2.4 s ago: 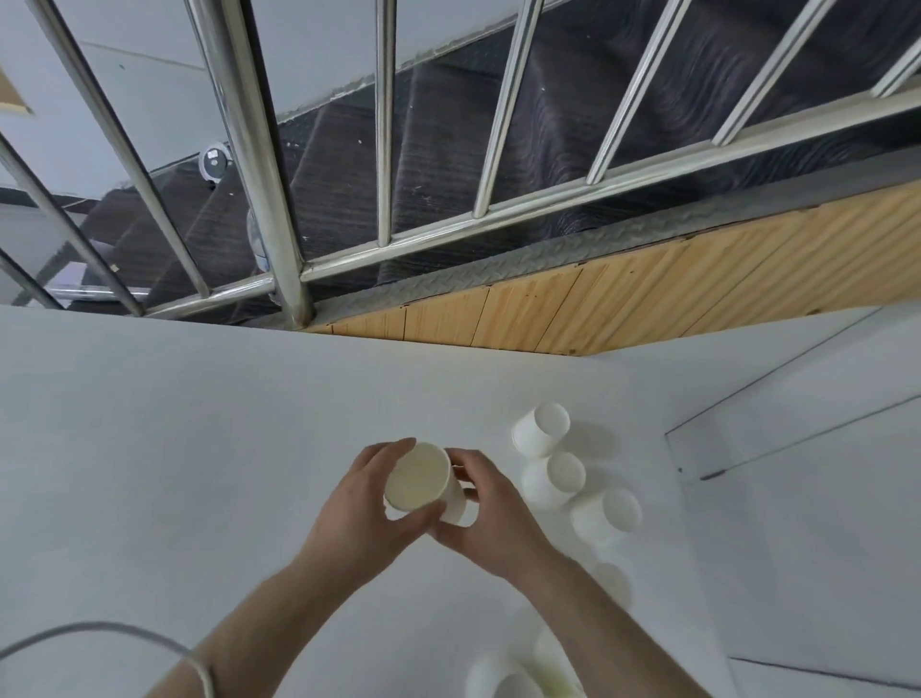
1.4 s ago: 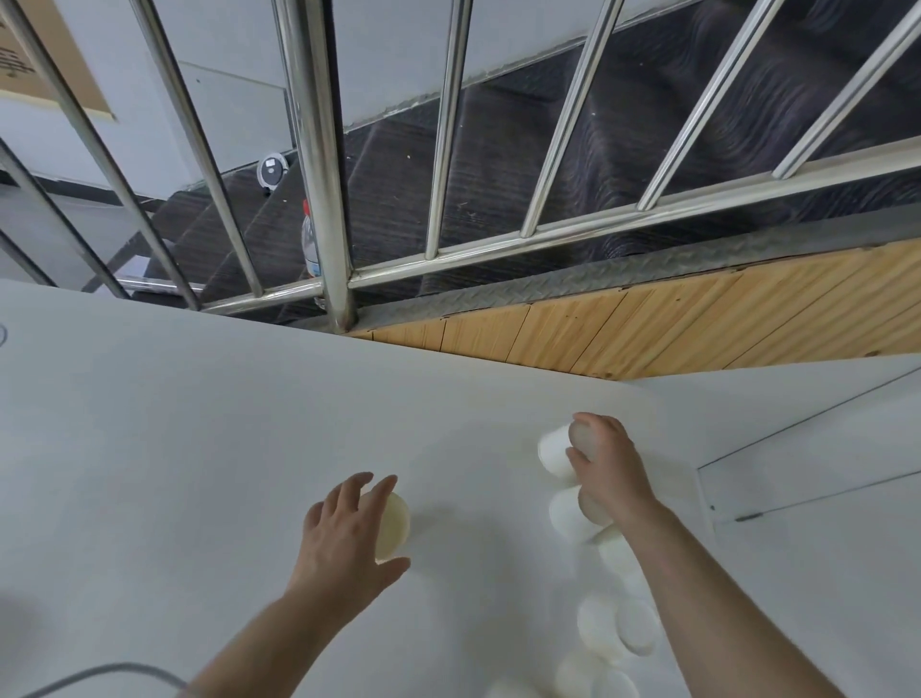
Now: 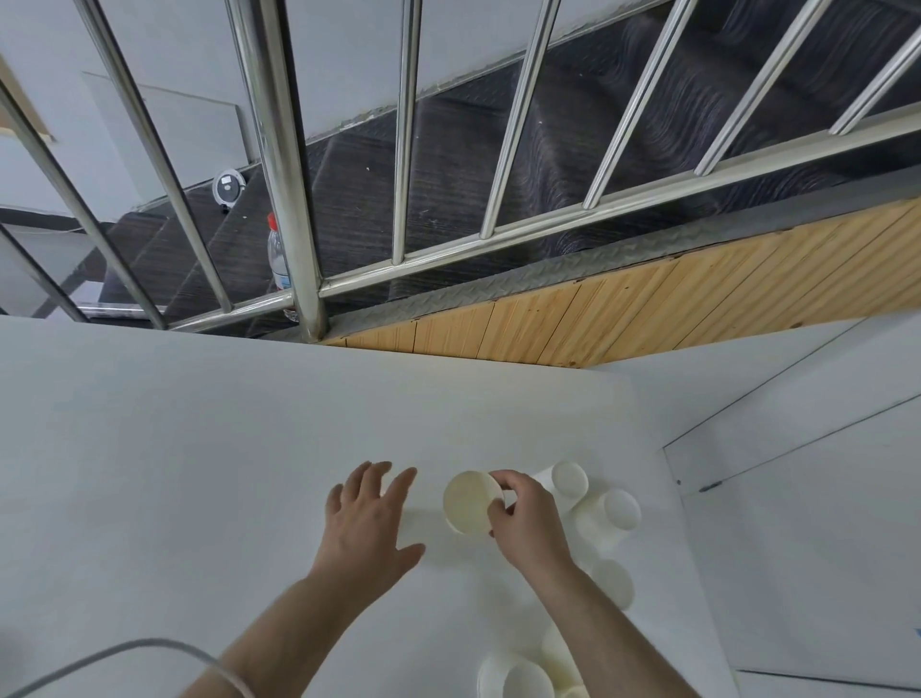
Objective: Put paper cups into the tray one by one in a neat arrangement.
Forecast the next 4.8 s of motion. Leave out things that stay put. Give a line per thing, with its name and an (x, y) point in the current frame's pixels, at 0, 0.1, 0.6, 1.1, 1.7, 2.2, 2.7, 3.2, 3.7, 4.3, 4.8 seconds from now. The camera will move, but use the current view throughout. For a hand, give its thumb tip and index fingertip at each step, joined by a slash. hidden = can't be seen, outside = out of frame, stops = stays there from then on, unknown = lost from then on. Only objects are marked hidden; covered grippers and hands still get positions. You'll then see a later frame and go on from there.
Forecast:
white paper cup: (386, 516) (386, 516) (385, 514) (389, 502) (308, 578) outside outside hidden outside outside outside
white paper cup: (473, 504) (478, 504) (475, 506) (464, 501) (422, 570) outside outside outside outside outside outside
left hand: (428, 532)/(413, 454) (418, 537)/(402, 459) (390, 531)/(395, 470) (400, 518)/(394, 452) (320, 598)/(330, 507) outside/(212, 635) outside outside outside outside outside
right hand: (497, 503)/(482, 481) (503, 506)/(486, 485) (474, 497)/(490, 465) (460, 516)/(453, 457) (411, 580)/(417, 500) outside/(344, 653) outside outside outside outside outside

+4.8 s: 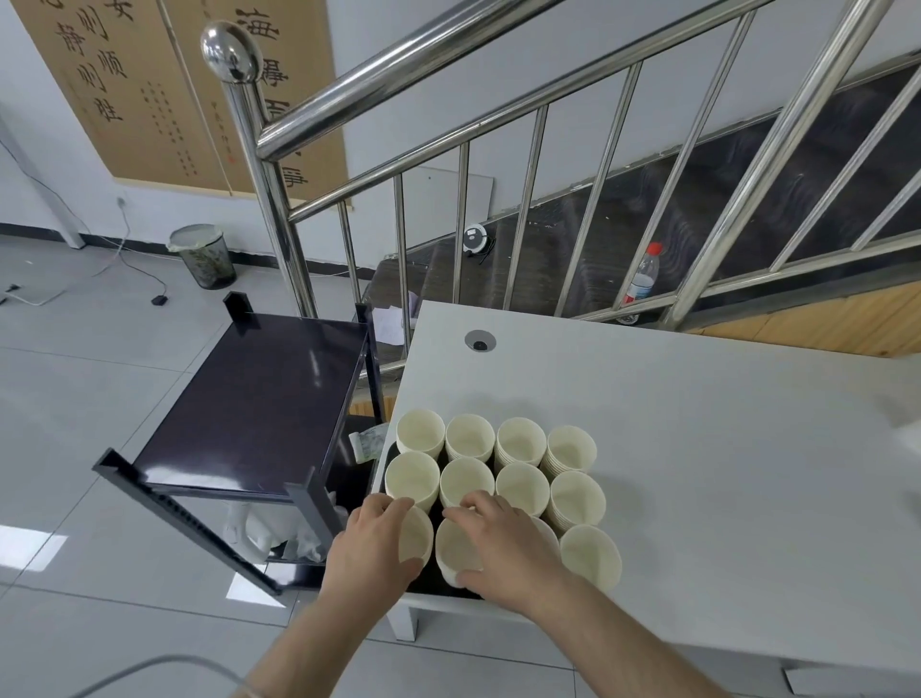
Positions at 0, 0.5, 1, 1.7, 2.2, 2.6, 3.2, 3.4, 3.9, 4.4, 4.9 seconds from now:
white paper cup: outside outside outside outside outside outside outside outside (913, 432) (867, 458) outside
left hand: (423, 549)/(414, 491) (456, 520)/(443, 468) (678, 535)/(661, 482) outside outside outside/(920, 413) outside/(912, 399) outside/(920, 381) outside/(909, 389) (877, 469)/(861, 425) outside
right hand: (462, 563)/(442, 501) (477, 559)/(461, 495) (706, 564)/(691, 494) outside outside outside outside outside outside outside outside

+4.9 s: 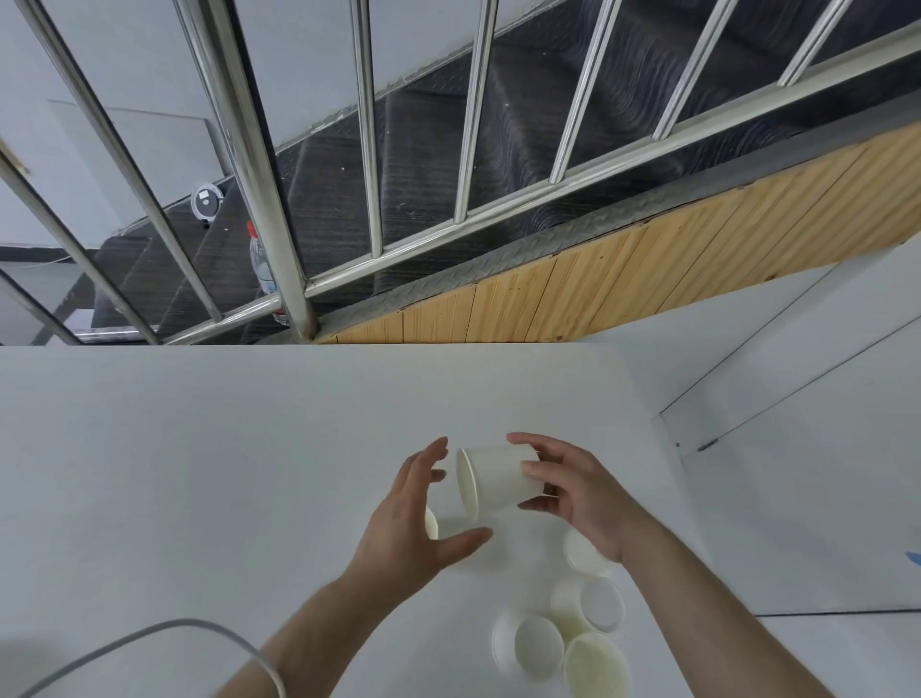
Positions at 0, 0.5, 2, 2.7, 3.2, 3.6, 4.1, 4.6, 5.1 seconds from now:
white paper cup: (445, 518) hidden (308, 607) outside outside outside outside outside outside
white paper cup: (498, 479) (468, 508) (422, 585) outside outside outside outside outside outside
left hand: (492, 534)/(449, 435) (482, 540)/(470, 455) (320, 634)/(313, 535) outside outside outside outside outside outside
right hand: (518, 467)/(503, 439) (479, 483)/(487, 473) (402, 610)/(404, 527) outside outside outside outside outside outside

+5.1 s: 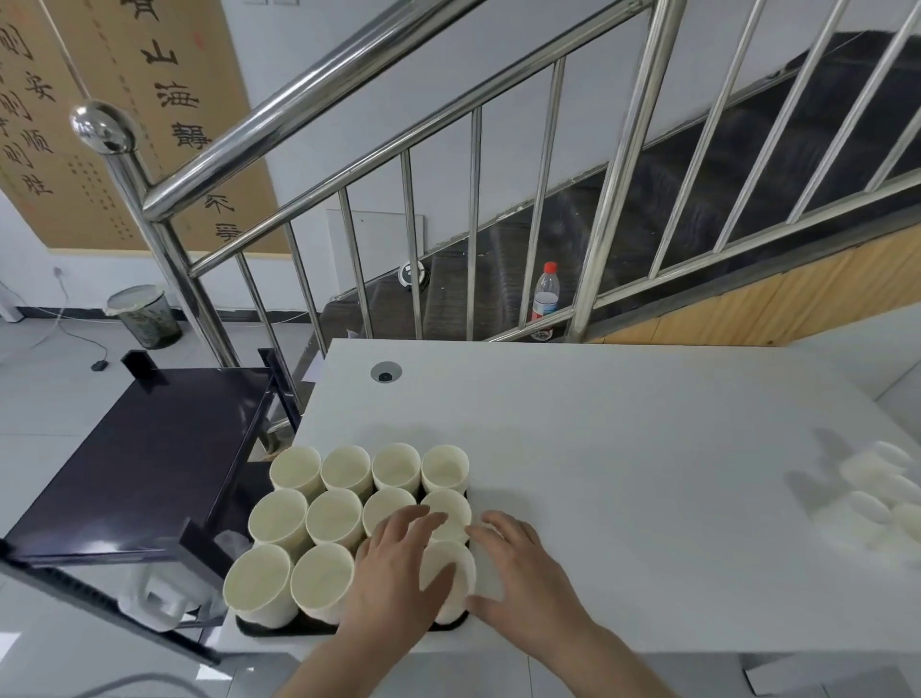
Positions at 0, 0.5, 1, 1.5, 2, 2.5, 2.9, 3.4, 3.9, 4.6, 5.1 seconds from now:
white paper cup: (852, 518) (852, 518) (852, 518) (852, 518) (849, 492) (849, 462) (815, 487) (822, 485) (810, 486) (780, 567) (621, 592)
white paper cup: (916, 533) (916, 533) (916, 533) (916, 533) (916, 533) (916, 533) (902, 537) (883, 532) (857, 525) (816, 584) (673, 587)
left hand: (452, 568)/(447, 523) (688, 575)/(675, 518) (828, 516)/(820, 472) (838, 475)/(825, 440) (852, 485)/(818, 441) (868, 476)/(838, 428) (834, 495)/(820, 448) (838, 495)/(825, 446) (821, 496)/(816, 444) (790, 586)/(783, 509) (645, 620)/(617, 530)
right hand: (463, 587)/(462, 513) (722, 577)/(722, 509) (890, 541)/(888, 491) (876, 514)/(856, 471) (867, 488)/(841, 456) (892, 451)/(875, 439) (911, 539)/(883, 487) (911, 529)/(877, 485) (884, 518)/(857, 471) (845, 596)/(822, 524) (691, 616)/(663, 536)

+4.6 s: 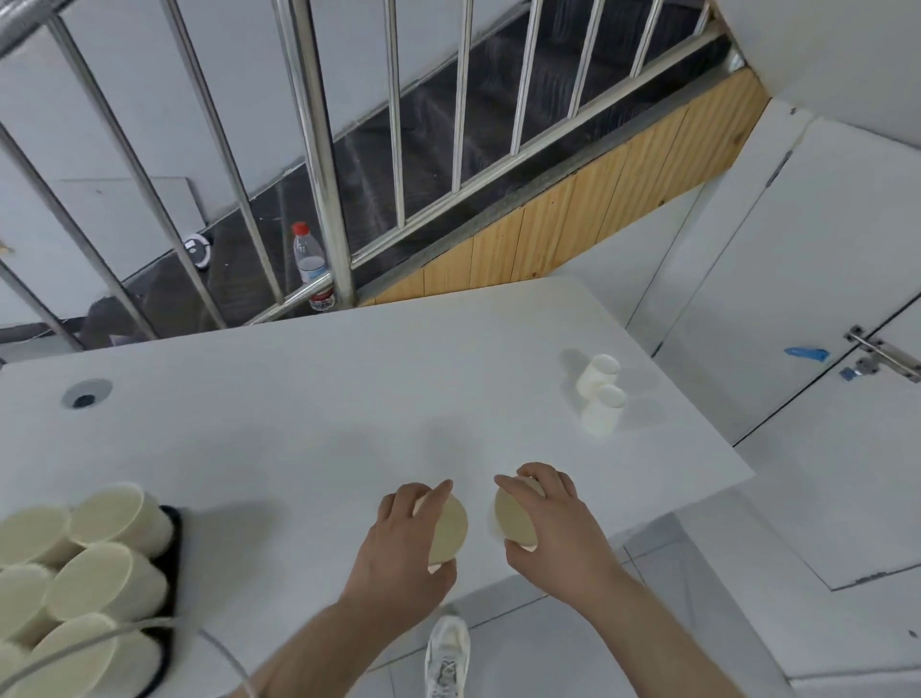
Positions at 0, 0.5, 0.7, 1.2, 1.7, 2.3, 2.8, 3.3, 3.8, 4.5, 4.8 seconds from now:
white paper cup: (446, 528) (202, 656) outside outside outside outside outside outside hidden hidden hidden
white paper cup: (514, 517) (355, 583) (240, 582) outside outside outside outside outside outside hidden hidden
left hand: (454, 545)/(451, 467) (237, 672)/(221, 569) outside/(33, 601) outside outside outside outside (74, 621)/(92, 549) (411, 584)/(416, 519) (526, 406)/(523, 370) (533, 388)/(525, 355)
right hand: (506, 535)/(493, 468) (318, 633)/(295, 549) (159, 647)/(144, 558) outside outside outside outside (167, 587)/(165, 521) (491, 565)/(487, 506) (586, 417)/(583, 382) (596, 383)/(597, 352)

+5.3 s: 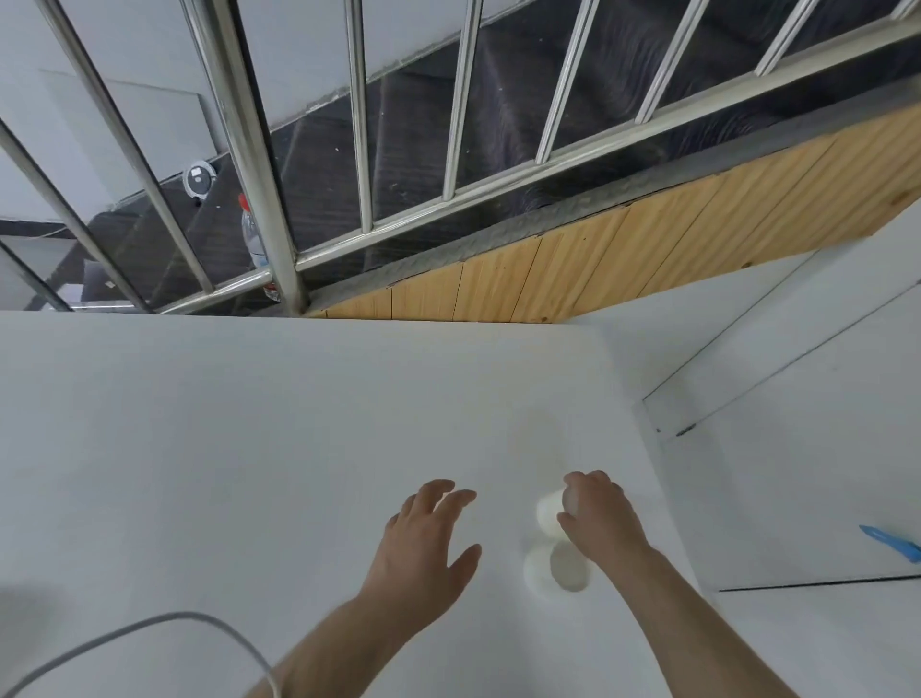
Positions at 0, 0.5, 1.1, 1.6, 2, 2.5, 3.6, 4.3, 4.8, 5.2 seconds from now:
white paper cup: (558, 512) (506, 490) (457, 520) (429, 536) (430, 539) hidden (423, 534) (386, 557) outside outside
white paper cup: (557, 570) (557, 570) (557, 570) (548, 564) (528, 500) (504, 502) (520, 534) (490, 548) (429, 643) outside
left hand: (479, 536)/(474, 478) (509, 536)/(475, 448) (468, 534)/(469, 463) (421, 553)/(445, 495) (477, 558)/(459, 468) (507, 541)/(484, 455) (421, 550)/(440, 488) (403, 572)/(404, 487) (312, 696)/(309, 584) outside
right hand: (566, 506)/(567, 475) (528, 482)/(520, 443) (539, 548)/(565, 487) (560, 568)/(550, 522) (548, 494)/(549, 463) (546, 488)/(518, 476) (521, 527)/(539, 487) (478, 563)/(492, 495) (407, 672)/(422, 578) outside

